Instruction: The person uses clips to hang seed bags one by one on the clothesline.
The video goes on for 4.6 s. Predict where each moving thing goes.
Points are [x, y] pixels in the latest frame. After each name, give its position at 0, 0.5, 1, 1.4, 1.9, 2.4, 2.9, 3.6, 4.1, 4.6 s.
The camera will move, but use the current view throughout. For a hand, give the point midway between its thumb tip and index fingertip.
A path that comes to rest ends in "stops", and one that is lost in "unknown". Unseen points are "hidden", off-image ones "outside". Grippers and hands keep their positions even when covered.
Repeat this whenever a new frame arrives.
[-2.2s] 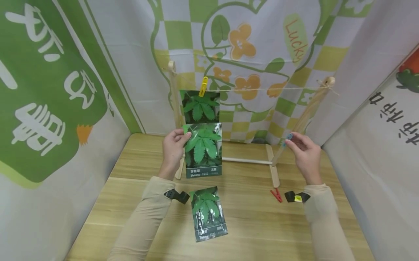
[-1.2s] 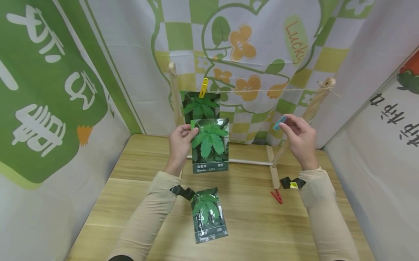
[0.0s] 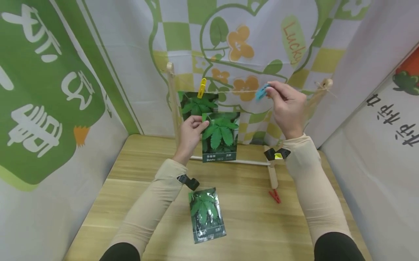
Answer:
green seed packet: [220, 137] [228, 132] [236, 124] [236, 122] [234, 119] [238, 120] stops
blue clothespin: [262, 92] [252, 88] [247, 93] stops
left hand: [202, 121] [209, 116] [217, 109] [220, 107] [217, 105] [216, 106] [214, 107] [208, 115] [205, 122] [201, 130]
right hand: [259, 87] [247, 82] [241, 87] [240, 88] [241, 89] [241, 93] [245, 98] [249, 112] [252, 121] [254, 131]

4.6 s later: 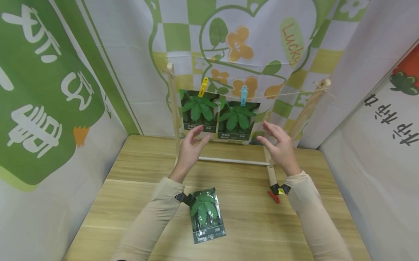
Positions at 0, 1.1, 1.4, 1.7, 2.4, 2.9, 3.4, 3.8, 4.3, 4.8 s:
left hand: [200, 131] [196, 147] [195, 151] [192, 156] [190, 166] [193, 174] [197, 184] [200, 190] [200, 198] [196, 195]
right hand: [253, 131] [257, 150] [258, 154] [260, 159] [261, 169] [263, 178] [263, 184] [264, 191] [263, 195] [264, 195]

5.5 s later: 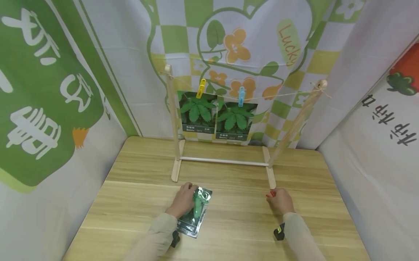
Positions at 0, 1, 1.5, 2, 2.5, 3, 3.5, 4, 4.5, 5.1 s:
green seed packet: [194, 211] [195, 211] [196, 213] [198, 211] [204, 203] [208, 195] [212, 189] [220, 181] [225, 174] [235, 165]
red clothespin: [272, 194] [269, 193] [270, 192] [270, 190] [271, 185] [271, 178] [272, 172] [275, 164] [278, 152] [280, 137]
left hand: [190, 192] [186, 190] [187, 191] [189, 190] [192, 183] [194, 177] [197, 172] [204, 165] [208, 158] [218, 149]
right hand: [262, 194] [259, 195] [259, 193] [258, 190] [258, 183] [258, 177] [258, 170] [261, 162] [263, 152] [269, 136]

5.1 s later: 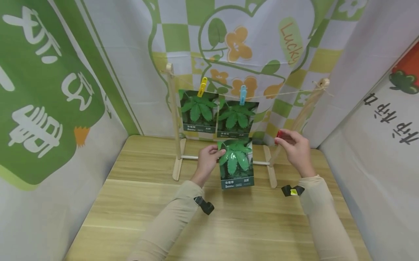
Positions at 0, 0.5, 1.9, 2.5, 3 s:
green seed packet: [236, 164] [240, 157] [258, 143] [271, 133] [276, 128]
red clothespin: [282, 136] [282, 127] [285, 88] [285, 89] [285, 95]
left hand: [219, 148] [222, 142] [240, 128] [251, 118] [257, 114]
right hand: [270, 135] [272, 126] [280, 85] [279, 81] [278, 87]

